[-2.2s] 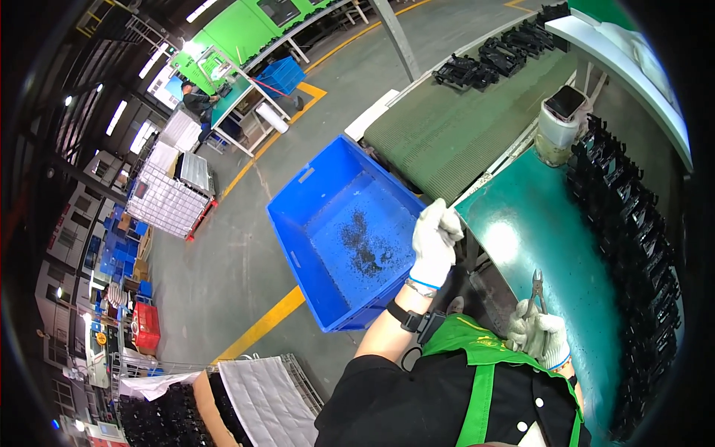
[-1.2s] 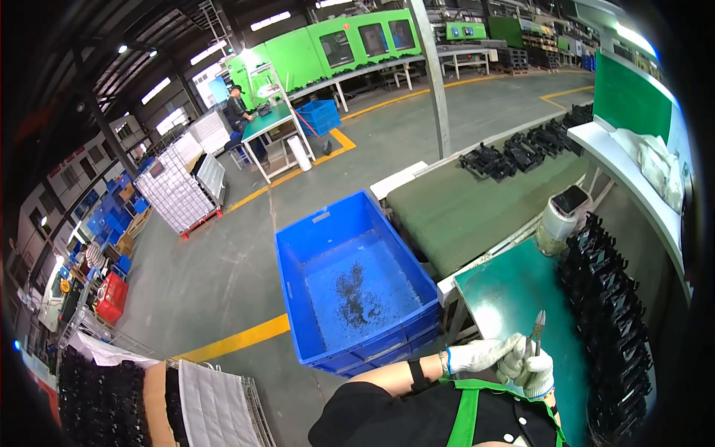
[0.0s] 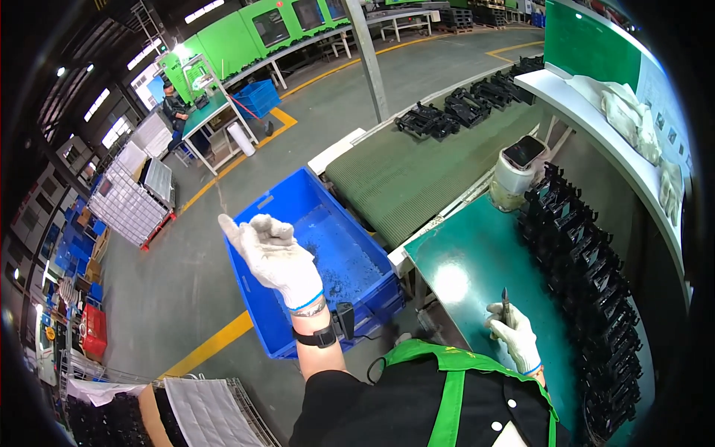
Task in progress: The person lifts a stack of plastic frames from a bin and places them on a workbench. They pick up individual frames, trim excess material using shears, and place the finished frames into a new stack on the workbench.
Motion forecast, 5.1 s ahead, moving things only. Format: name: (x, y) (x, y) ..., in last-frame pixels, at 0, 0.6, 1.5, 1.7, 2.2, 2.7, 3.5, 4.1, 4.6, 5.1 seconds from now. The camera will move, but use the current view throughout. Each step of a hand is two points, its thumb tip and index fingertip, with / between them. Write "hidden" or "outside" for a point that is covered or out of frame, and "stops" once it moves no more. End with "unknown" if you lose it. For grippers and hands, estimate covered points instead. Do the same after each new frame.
metal shears: (506, 311) (494, 322) (486, 324) (480, 326) (481, 325) (475, 324) (466, 308) (456, 271) (458, 262) (499, 253)
left hand: (246, 224)/(239, 210) (191, 180)/(171, 197) (316, 264)/(302, 261) (368, 308)/(349, 299) (221, 202)/(185, 205) (229, 190)/(217, 187) (230, 156)/(208, 150) (368, 299)/(358, 305) (353, 275)/(350, 279) (365, 286)/(363, 290)
right hand: (494, 325)/(492, 310) (483, 336)/(479, 322) (475, 338)/(473, 326) (471, 342)/(468, 330) (472, 342)/(468, 331) (465, 342)/(460, 330) (456, 323)/(453, 312) (447, 290)/(445, 278) (454, 277)/(453, 261) (498, 266)/(498, 250)

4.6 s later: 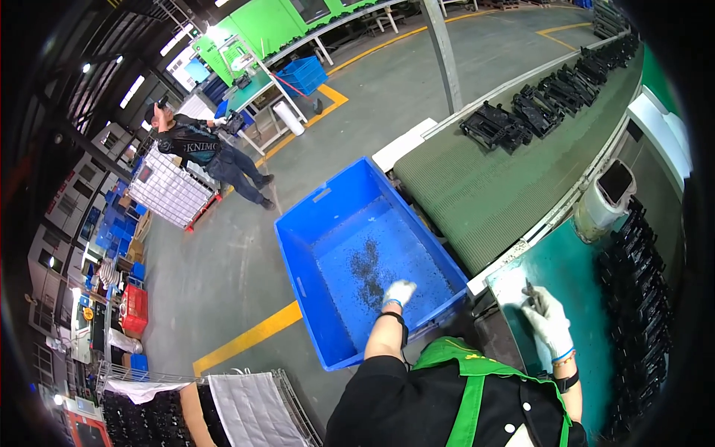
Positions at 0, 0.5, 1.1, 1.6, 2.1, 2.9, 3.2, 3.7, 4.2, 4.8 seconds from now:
metal shears: (531, 295) (567, 282) (540, 197) (515, 228) (559, 247) (553, 264) (553, 266) (556, 263) (555, 270) (594, 412)
black plastic frame: (508, 131) (508, 131) (508, 131) (508, 131) (508, 131) (508, 131) (508, 131) (471, 156) (487, 285) (554, 323)
black plastic frame: (486, 125) (486, 125) (486, 125) (486, 125) (486, 125) (476, 134) (475, 121) (445, 133) (490, 255) (583, 405)
left hand: (414, 283)/(410, 285) (425, 295)/(422, 297) (255, 237)/(279, 204) (363, 221)/(360, 217) (443, 215)/(434, 197) (472, 149)/(465, 148) (486, 145)/(487, 140) (451, 160)/(444, 155) (471, 296)/(472, 268) (522, 308)/(524, 289)
right hand: (525, 310)/(526, 293) (565, 296)/(567, 278) (532, 207)/(530, 196) (507, 244)/(504, 226) (564, 260)/(564, 245) (558, 274)/(559, 257) (559, 283)/(560, 264) (562, 274)/(562, 256) (548, 289)/(553, 263) (583, 412)/(598, 400)

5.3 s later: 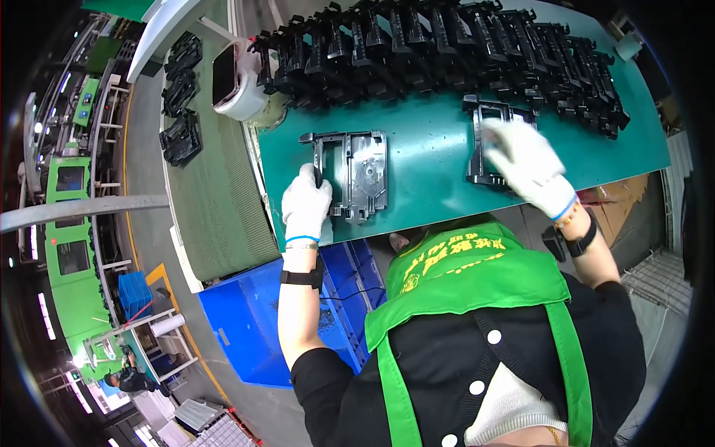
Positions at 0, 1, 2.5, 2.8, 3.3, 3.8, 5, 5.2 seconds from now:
metal shears: (459, 127) (369, 127) (374, 187) (380, 171) (485, 176) (641, 260) (644, 158) (614, 154)
black plastic frame: (350, 174) (322, 189) (323, 193) (323, 191) (391, 173) (615, 199) (608, 93) (608, 93)
black plastic frame: (498, 136) (488, 138) (488, 138) (488, 138) (530, 131) (653, 214) (625, 104) (625, 104)
left hand: (324, 184)/(312, 176) (304, 191)/(301, 165) (369, 187)/(345, 166) (367, 192)/(347, 164) (387, 203)/(374, 153) (601, 209)/(614, 181) (536, 162)/(534, 141) (411, 175)/(399, 160)
right hand: (492, 152)/(486, 123) (381, 150)/(381, 131) (350, 179)/(362, 190) (384, 199)/(387, 195) (501, 187)/(496, 169) (617, 251)/(627, 241) (632, 155)/(640, 140) (608, 152)/(616, 131)

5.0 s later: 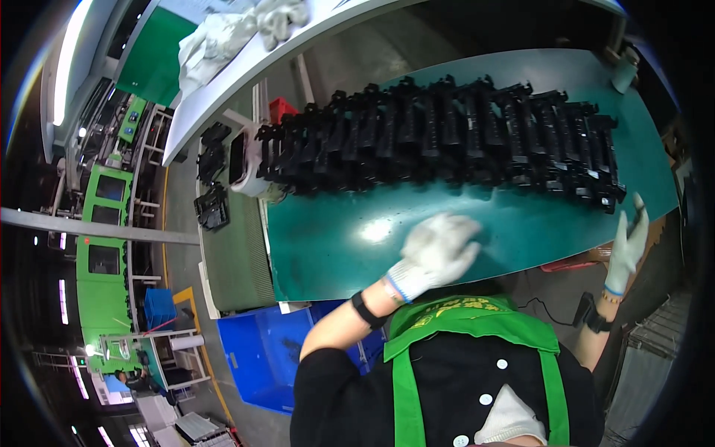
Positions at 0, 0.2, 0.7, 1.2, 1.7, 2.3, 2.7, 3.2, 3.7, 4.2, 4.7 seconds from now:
metal shears: (635, 215) (578, 227) (334, 259) (322, 255) (328, 258) (318, 249) (324, 243) (444, 227) (436, 237) (408, 216) (411, 198)
black plastic frame: (212, 210) (212, 210) (212, 210) (208, 214) (202, 212) (220, 246) (290, 277) (387, 247) (396, 255) (378, 266) (343, 247)
black plastic frame: (212, 201) (212, 201) (212, 201) (210, 203) (204, 203) (215, 255) (252, 275) (303, 245) (295, 240) stops
left hand: (473, 249)/(474, 228) (368, 257)/(362, 243) (245, 260)/(235, 252) (236, 210)/(231, 207) (222, 203)/(216, 201) (227, 239)/(220, 234) (285, 256)/(299, 247) (316, 223)/(307, 216) (366, 251)/(363, 230) (357, 247)/(372, 224) (326, 255)/(331, 241)
right hand: (619, 214)/(631, 194) (571, 225)/(582, 199) (341, 262)/(335, 255) (326, 256)/(319, 248) (331, 256)/(321, 248) (326, 251)/(315, 243) (315, 270)/(317, 240) (430, 231)/(431, 220) (449, 252)/(442, 230) (427, 223)/(418, 211) (420, 209)/(406, 193)

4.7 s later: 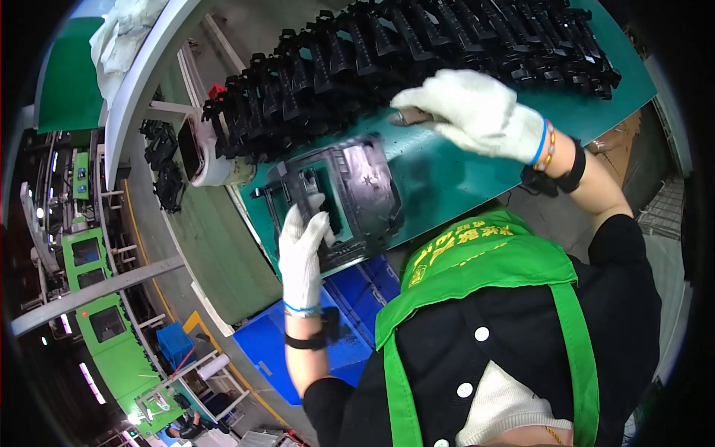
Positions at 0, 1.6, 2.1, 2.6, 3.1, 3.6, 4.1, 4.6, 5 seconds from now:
metal shears: (411, 116) (371, 237) (397, 187) (419, 143) (447, 137) (480, 131) stops
black plastic frame: (346, 199) (340, 204) (286, 199) (319, 182) stops
black plastic frame: (281, 201) (302, 209) (286, 205) stops
stack of black plastic frames: (520, 42) (520, 42) (520, 42) (520, 42) (530, 42) (518, 50) (510, 46) (512, 48) (499, 47)
left hand: (326, 217)/(326, 200) (285, 224)/(265, 208) (267, 223)/(255, 206) (367, 223)/(353, 182) (545, 66)/(502, 16) (524, 38)/(473, 18) (527, 43)/(478, 24) (502, 28)/(456, 1) (449, 18)/(422, 20)
right hand: (423, 127)/(402, 113) (404, 225)/(380, 218) (318, 232)/(306, 219) (419, 160)/(417, 140) (601, 61)/(608, 58) (556, 34)/(567, 41) (552, 37)/(557, 33) (562, 34)/(562, 33) (572, 30)/(575, 34)

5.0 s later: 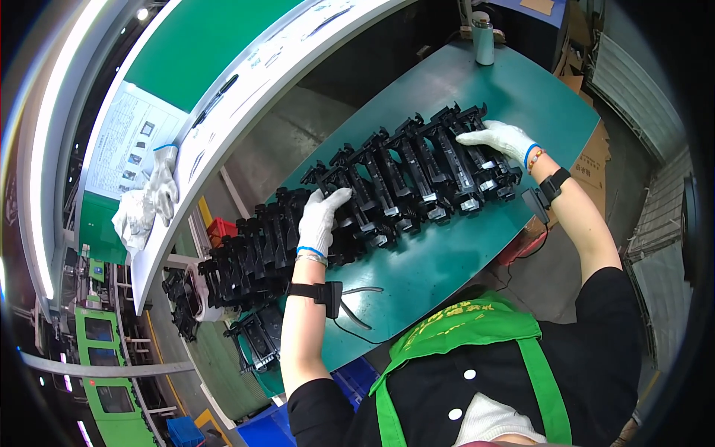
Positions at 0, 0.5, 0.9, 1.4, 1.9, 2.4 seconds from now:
left hand: (344, 190)/(333, 189) (363, 175)/(365, 178) (358, 178)/(359, 182) (357, 174)/(361, 176) (365, 179)/(369, 181) (367, 198)/(371, 199)
right hand: (457, 142)/(481, 127) (472, 138)/(483, 134) (475, 138)/(491, 145) (470, 141)/(488, 153) (459, 138)/(463, 143) (460, 146)/(463, 152)

